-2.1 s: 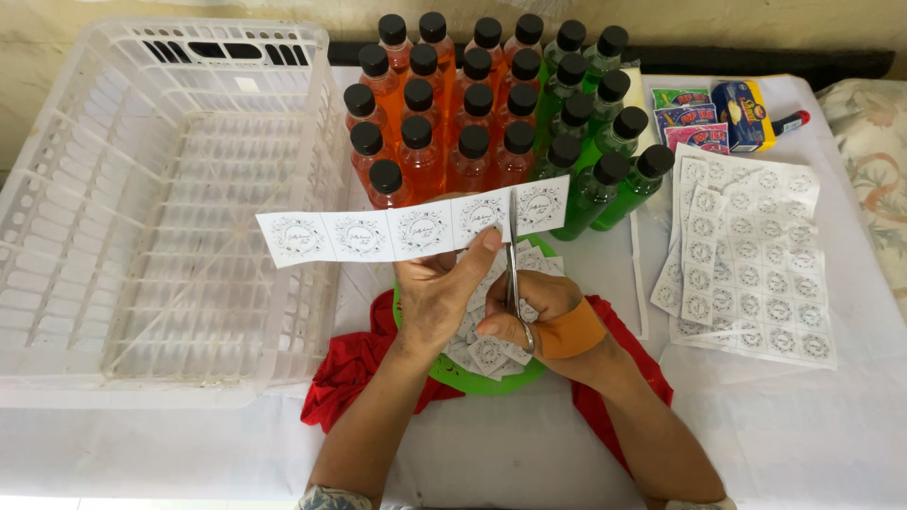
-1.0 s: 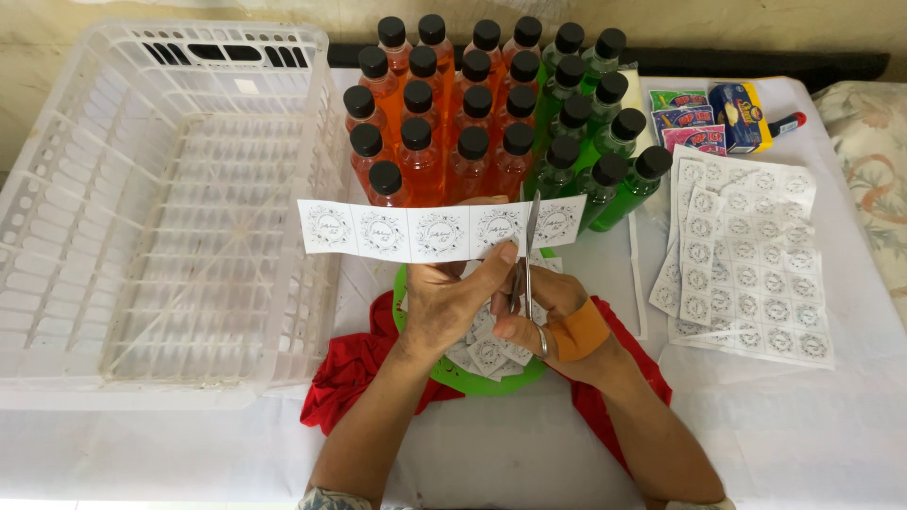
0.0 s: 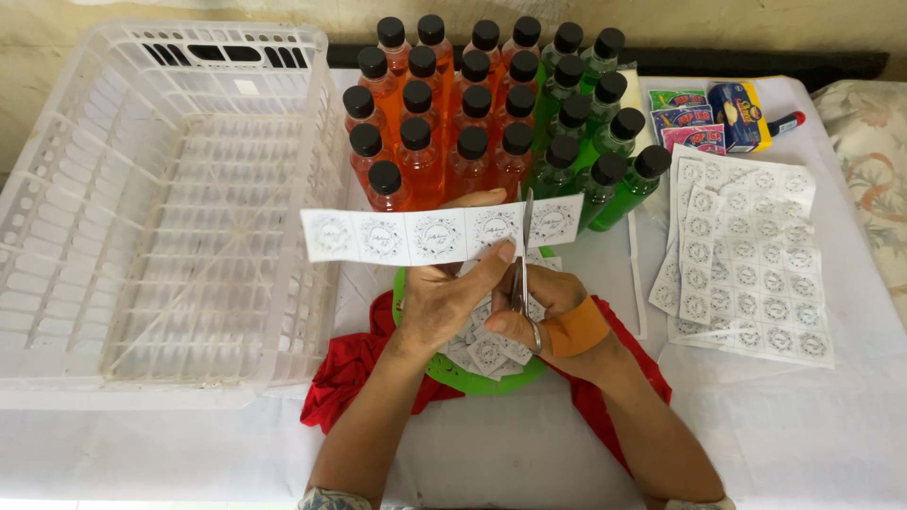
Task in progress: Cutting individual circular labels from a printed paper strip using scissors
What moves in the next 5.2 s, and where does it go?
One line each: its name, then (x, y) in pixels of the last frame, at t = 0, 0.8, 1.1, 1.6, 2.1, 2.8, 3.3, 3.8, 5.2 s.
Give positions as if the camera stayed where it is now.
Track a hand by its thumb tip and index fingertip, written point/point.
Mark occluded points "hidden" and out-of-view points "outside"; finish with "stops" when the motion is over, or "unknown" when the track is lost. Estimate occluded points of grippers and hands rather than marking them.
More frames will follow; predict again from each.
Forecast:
printed paper label strip: (441, 234) (443, 238) (441, 243) (444, 238) (448, 247) (444, 248) (444, 244) (442, 246) (422, 247)
left hand: (510, 251)/(494, 202) (513, 254)/(502, 206) (512, 256)/(507, 207) (509, 243)/(512, 197) (505, 254)/(501, 210) (501, 254)/(501, 214) (505, 250)/(503, 208) (504, 253)/(506, 208) (507, 260)/(506, 218)
right hand: (492, 329)/(497, 312) (485, 343)/(490, 302) (496, 331)/(492, 299) (499, 325)/(493, 296) (500, 324)/(488, 296) (509, 300)/(495, 305) (498, 327)/(498, 315) (493, 322)/(493, 303) (490, 333)/(498, 309)

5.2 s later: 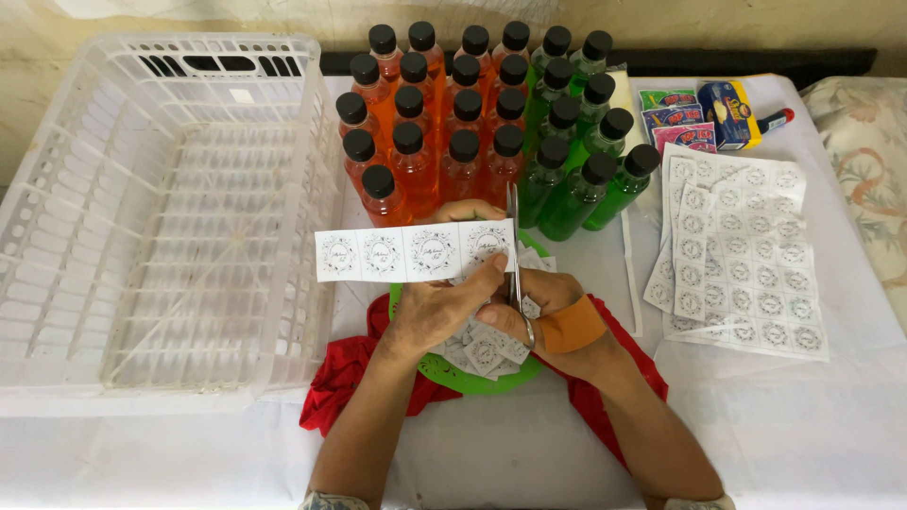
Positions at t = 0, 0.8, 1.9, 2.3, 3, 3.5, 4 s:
printed paper label strip: (415, 251) (447, 240) stops
metal scissors: (514, 271) (612, 229) (514, 279) (511, 278) stops
left hand: (499, 262)/(497, 221) (499, 257)/(508, 220) (491, 245)/(475, 198) stops
right hand: (485, 334)/(493, 311) (516, 286)/(508, 270) (489, 348)/(488, 317) (487, 347)/(486, 318) (485, 343)/(486, 317) (484, 344)/(485, 319) (498, 319)/(495, 320)

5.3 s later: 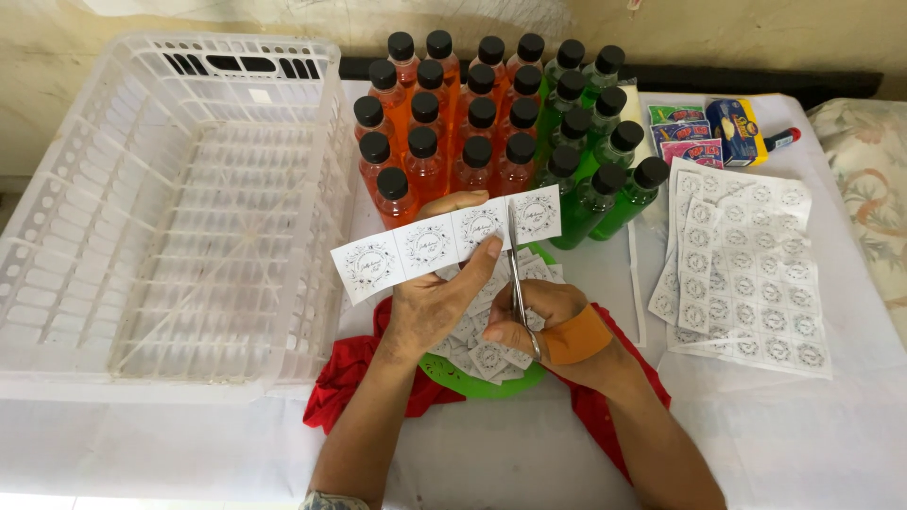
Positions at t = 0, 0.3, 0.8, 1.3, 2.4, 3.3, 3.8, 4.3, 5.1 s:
printed paper label strip: (448, 239) (454, 250) (453, 249) (451, 249) (465, 255) (463, 254) (473, 257) stops
metal scissors: (516, 276) (519, 283) (519, 282) (517, 282) (529, 283) (526, 280) (535, 281) stops
left hand: (497, 242)/(480, 197) (505, 254)/(491, 208) (503, 256)/(489, 209) (500, 256)/(487, 208) (511, 258)/(508, 212) (511, 260)/(505, 211) (517, 263)/(517, 218) stops
right hand: (487, 323)/(494, 325) (486, 337)/(494, 329) (495, 327)/(496, 329) (488, 333)/(499, 330) (503, 327)/(502, 322) (498, 332)/(500, 322) (516, 321)/(503, 306) (520, 321)/(504, 307) (514, 319)/(506, 317)

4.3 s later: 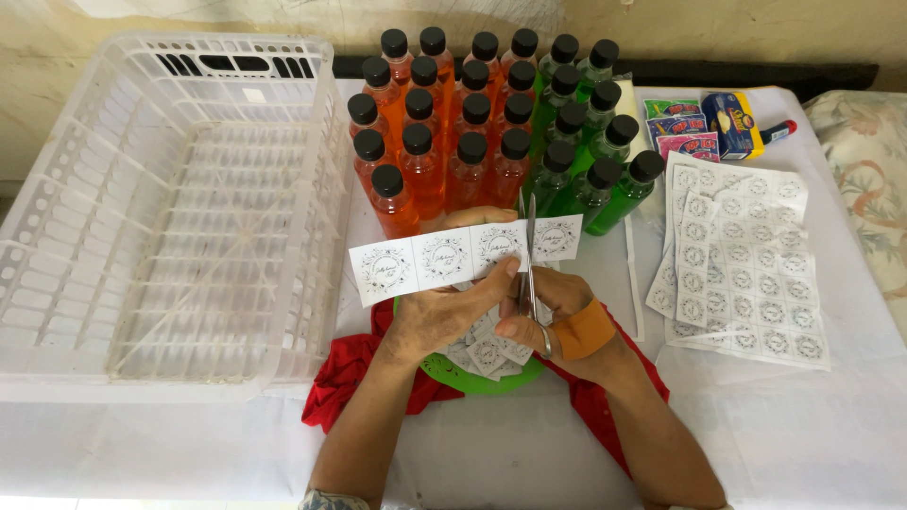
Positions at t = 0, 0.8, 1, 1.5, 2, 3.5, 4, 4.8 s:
printed paper label strip: (466, 252) (467, 254) (470, 257) (468, 258) (465, 256) (479, 237) (453, 223) (478, 234)
metal scissors: (530, 275) (530, 272) (532, 271) (531, 272) (529, 274) (624, 238) (507, 294) (515, 279)
left hand: (514, 260)/(514, 213) (513, 260)/(516, 211) (515, 266)/(522, 217) (514, 262)/(520, 213) (514, 263)/(518, 213) (474, 245)/(464, 197) (473, 241)/(452, 189) (490, 250)/(476, 204)
right hand: (516, 317)/(500, 304) (509, 315)/(502, 314) (521, 315)/(506, 313) (500, 337)/(497, 307) (497, 328)/(499, 311) (515, 330)/(507, 289) (486, 371)/(487, 332) (492, 356)/(491, 320)

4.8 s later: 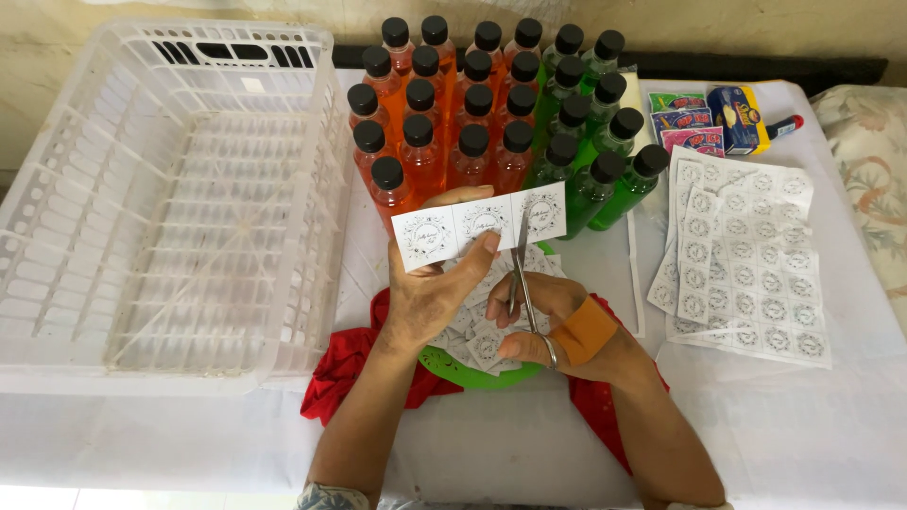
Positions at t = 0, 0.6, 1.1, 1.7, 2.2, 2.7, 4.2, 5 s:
left hand: (492, 242)/(479, 195) (495, 238)/(483, 192) (490, 237)/(481, 190) (490, 236)/(478, 187) (490, 237)/(478, 190) (499, 245)/(490, 197) (496, 241)/(489, 196) (501, 248)/(505, 206)
right hand: (494, 349)/(492, 313) (493, 343)/(488, 314) (491, 337)/(491, 318) (504, 315)/(494, 314) (487, 344)/(496, 327) (490, 345)/(496, 320) (491, 328)/(499, 324) (495, 333)/(497, 315)

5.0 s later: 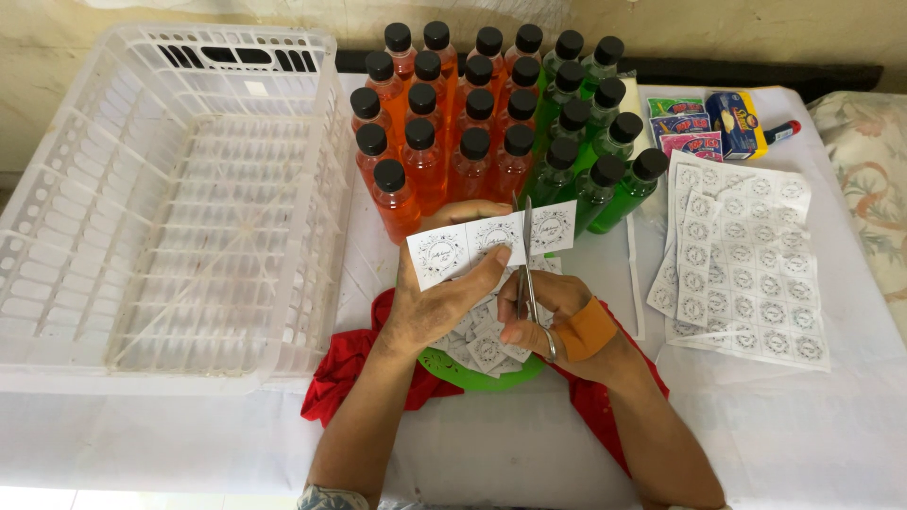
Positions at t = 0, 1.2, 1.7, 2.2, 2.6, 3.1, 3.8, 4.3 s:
printed paper label strip: (492, 241) (498, 247) (495, 248) (494, 247) (503, 253) (498, 251) (494, 251) (472, 254)
left hand: (501, 250)/(505, 208) (510, 264)/(521, 217) (506, 253)/(514, 207) (504, 258)/(512, 214) (515, 267)/(524, 219) (510, 263)/(519, 218) stops
right hand: (495, 334)/(497, 317) (498, 333)/(498, 314) (499, 332)/(497, 311) (507, 320)/(494, 309) (504, 356)/(503, 314) (513, 334)/(498, 314) (502, 322)/(498, 304) (501, 317)/(503, 308)

